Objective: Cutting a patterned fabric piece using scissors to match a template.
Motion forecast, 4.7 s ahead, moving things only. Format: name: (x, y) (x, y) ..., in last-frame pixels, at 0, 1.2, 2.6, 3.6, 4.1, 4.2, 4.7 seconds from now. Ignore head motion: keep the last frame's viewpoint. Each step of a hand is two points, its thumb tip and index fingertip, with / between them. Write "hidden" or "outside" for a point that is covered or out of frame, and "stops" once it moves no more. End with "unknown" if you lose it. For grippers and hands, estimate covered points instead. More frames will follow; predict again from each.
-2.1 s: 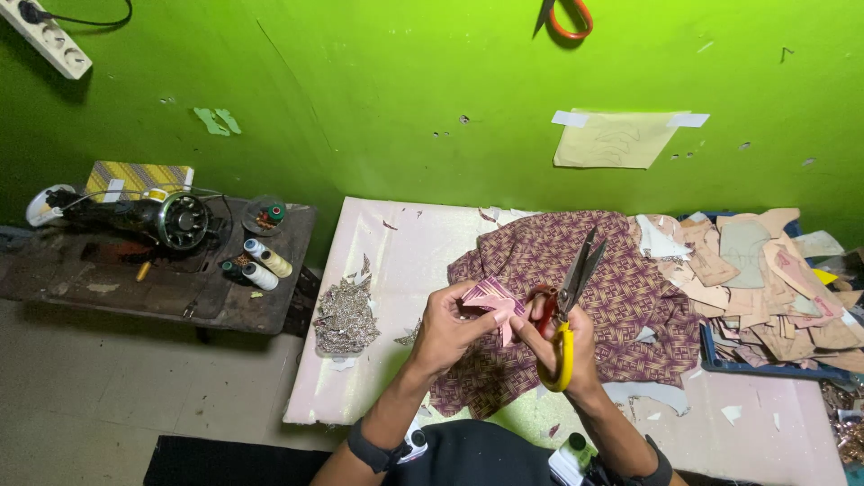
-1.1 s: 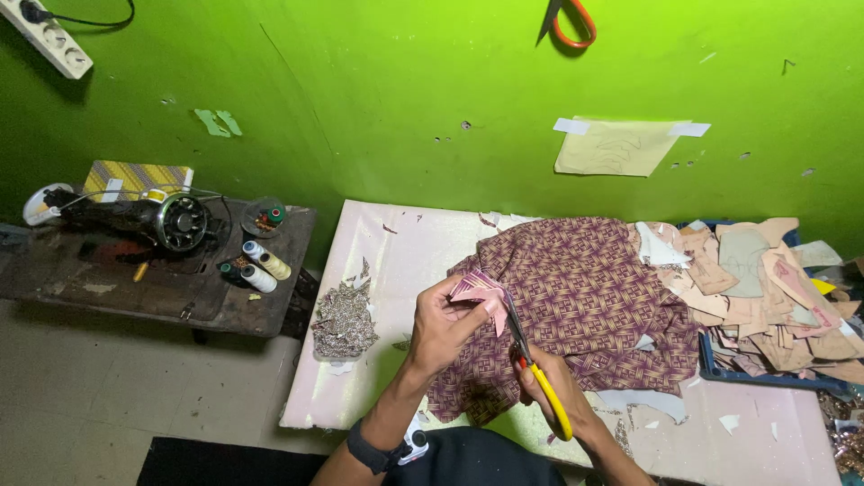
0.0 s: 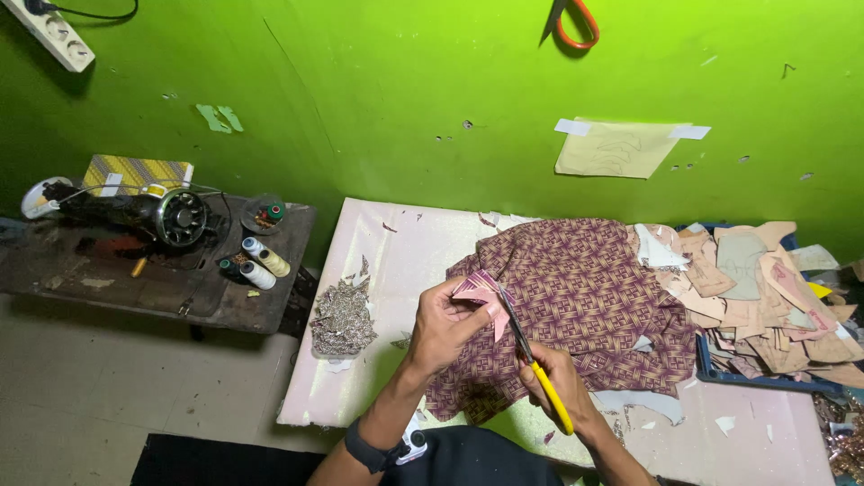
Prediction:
scissors with yellow and red handles: (529, 356) (529, 350) (562, 320) (524, 356) stops
pink template with patterned fabric piece: (486, 297) (492, 300) (504, 314) (490, 304) stops
left hand: (491, 309)/(491, 294) (502, 311)/(504, 299) (505, 326)/(509, 311) (492, 311)/(494, 298) stops
right hand: (520, 367)/(530, 378) (527, 364)/(520, 364) (518, 328)/(533, 326) (527, 371)/(519, 381) stops

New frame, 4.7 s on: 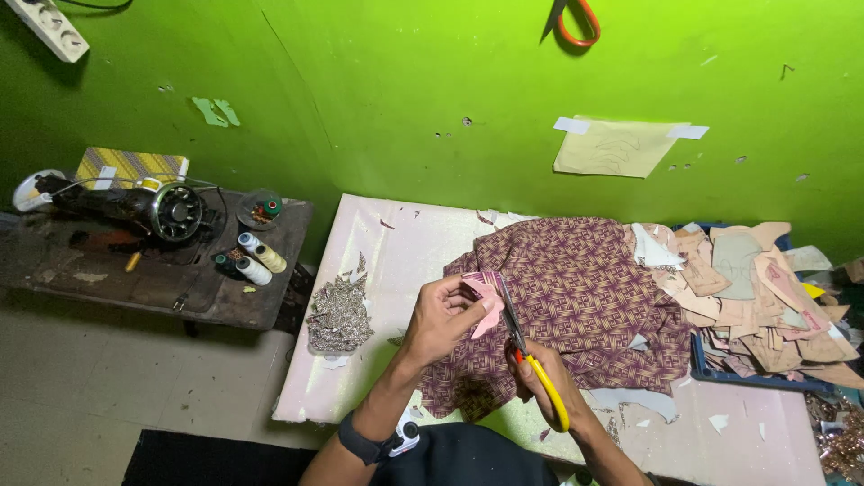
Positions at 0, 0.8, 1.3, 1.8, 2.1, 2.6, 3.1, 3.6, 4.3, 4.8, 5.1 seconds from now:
scissors with yellow and red handles: (524, 351) (519, 351) (520, 348) (521, 348) (521, 347) (523, 348) (526, 351) (533, 358) stops
right hand: (522, 363)/(521, 374) (520, 362)/(508, 366) (523, 355)/(506, 365) (522, 356)/(511, 368) (524, 359)/(512, 368) (521, 360)/(514, 368) (528, 364)/(522, 370) (525, 371)/(535, 374) (524, 376)/(541, 374) (518, 372)/(535, 371) (519, 366)/(535, 371)

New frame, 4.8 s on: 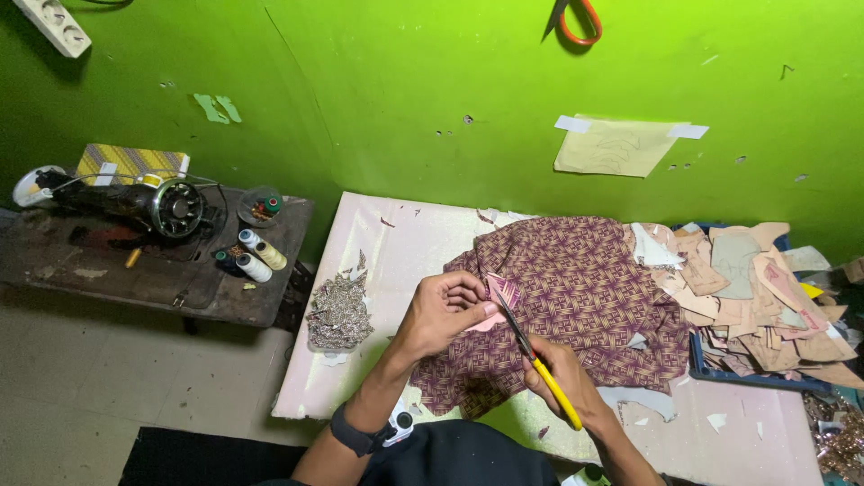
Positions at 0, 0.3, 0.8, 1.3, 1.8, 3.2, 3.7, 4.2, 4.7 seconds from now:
scissors with yellow and red handles: (533, 358) (532, 355) (528, 350) (526, 347) (525, 345) (527, 346) (549, 321) (548, 315) (528, 353)
pink template with patterned fabric piece: (495, 300) (495, 299) (500, 302) (497, 305) (499, 307) (497, 313) (502, 324) (497, 328) (487, 304)
left hand: (493, 308)/(485, 300) (492, 307)/(487, 298) (498, 310)/(495, 303) (497, 309)/(497, 300) (500, 307)/(500, 295) (499, 314)/(494, 306) (501, 327)/(497, 317) (498, 326)/(497, 315) (488, 302)/(484, 294)
right hand: (517, 370)/(534, 369) (518, 364)/(534, 369) (525, 365)/(524, 363) (519, 359)/(524, 361) (527, 364)/(515, 363) (528, 368)/(523, 365) (513, 335)/(523, 327) (507, 328)/(520, 321) (528, 360)/(521, 370)

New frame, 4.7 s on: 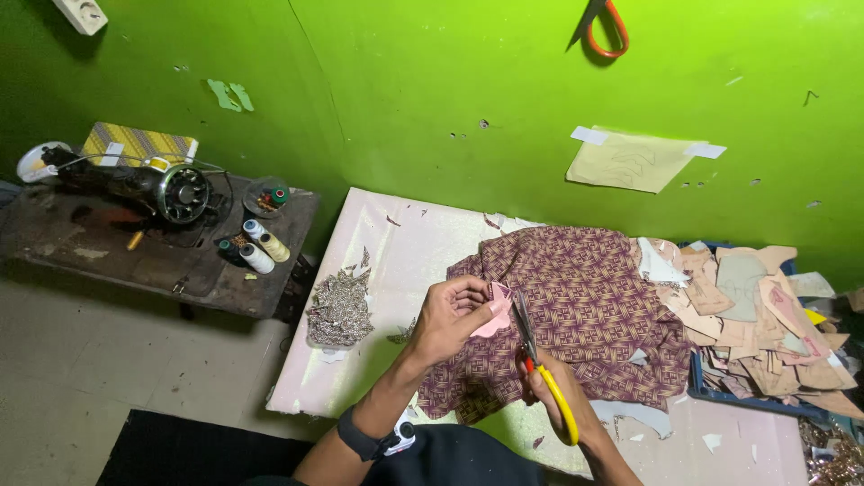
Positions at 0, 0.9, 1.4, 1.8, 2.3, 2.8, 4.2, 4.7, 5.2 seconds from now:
left hand: (498, 308)/(494, 300) (495, 313)/(492, 304) (493, 317)/(485, 301) (492, 320)/(488, 307) (499, 321)/(496, 307) (501, 318)/(499, 301) (499, 321)/(496, 293) (505, 326)/(502, 298) (505, 324)/(501, 299)
right hand: (535, 369)/(527, 378) (519, 366)/(526, 376) (517, 370)/(530, 375) (515, 367)/(531, 373) (522, 371)/(518, 372) stops

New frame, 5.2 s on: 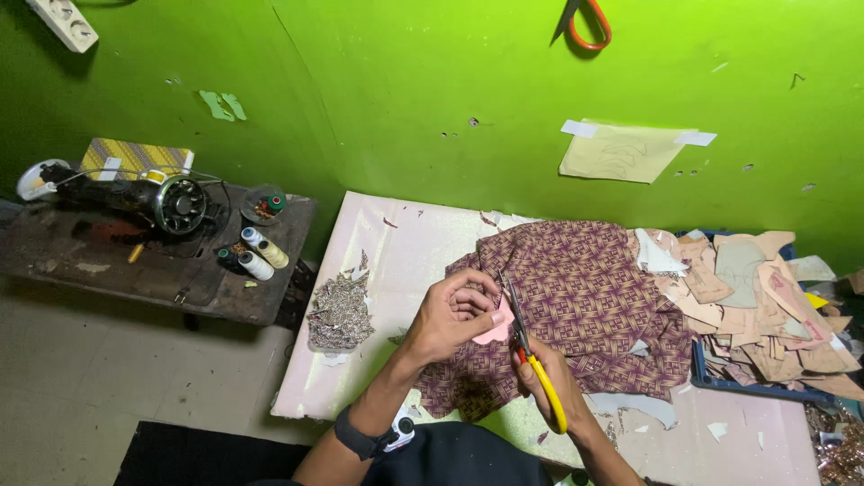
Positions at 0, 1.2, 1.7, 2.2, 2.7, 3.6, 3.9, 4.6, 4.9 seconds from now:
scissors with yellow and red handles: (527, 351) (528, 353) (538, 346) (552, 312) (592, 301) (563, 308) (561, 311) (543, 369) (536, 374)
pink template with patterned fabric piece: (498, 320) (498, 321) (494, 324) (499, 337) (510, 300) (501, 301) (497, 295) (481, 290) (484, 294)
left hand: (501, 320)/(496, 294) (500, 323)/(496, 299) (497, 324)/(494, 300) (505, 334)/(501, 284) (515, 353)/(520, 314) (500, 305)/(502, 294) (504, 314)/(498, 288) (484, 307)/(478, 283) (486, 315)/(484, 285)
right hand: (522, 366)/(519, 369) (526, 368)/(523, 373) (521, 360)/(531, 372) (511, 329)/(520, 317) (542, 301)/(560, 299) (525, 314)/(536, 307) (522, 312)/(536, 310) (529, 375)/(541, 378) (525, 379)/(532, 385)

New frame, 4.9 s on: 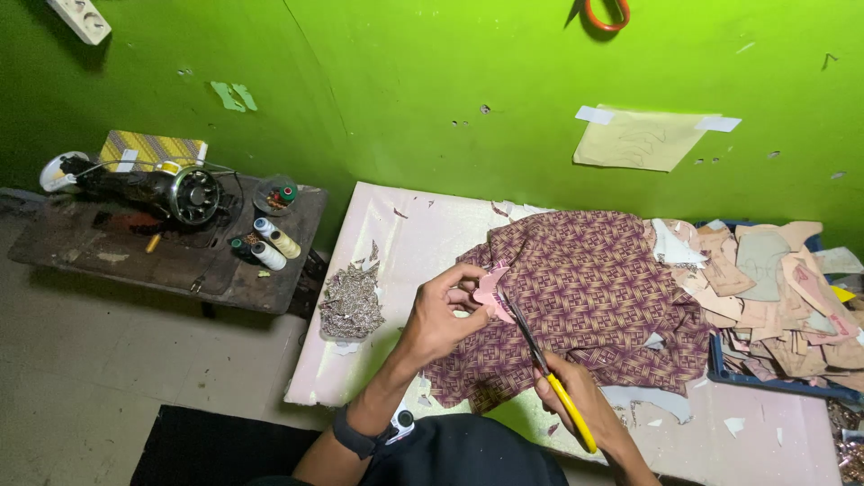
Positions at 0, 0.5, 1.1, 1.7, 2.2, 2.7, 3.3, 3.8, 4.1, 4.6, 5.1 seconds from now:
pink template with patterned fabric piece: (490, 290) (492, 292) (490, 293) (490, 295) (491, 292) (490, 292) (488, 291) (493, 295) (495, 297) (497, 301) (500, 306)
left hand: (492, 311)/(489, 280) (491, 318)/(491, 283) (491, 316)/(491, 284) (489, 315)/(488, 283) (489, 317)/(489, 282) (489, 314)/(488, 280) (485, 314)/(485, 279) (492, 315)/(476, 265) (492, 316)/(469, 255) stops
right hand: (533, 375)/(541, 381) (526, 374)/(538, 384) (524, 376)/(544, 385) (525, 374)/(541, 379) (522, 377)/(538, 380) (527, 378)/(543, 383) (522, 383)/(549, 388) (524, 384)/(547, 384) (524, 386)/(551, 386) (520, 388)/(547, 384) (529, 391)/(548, 386)

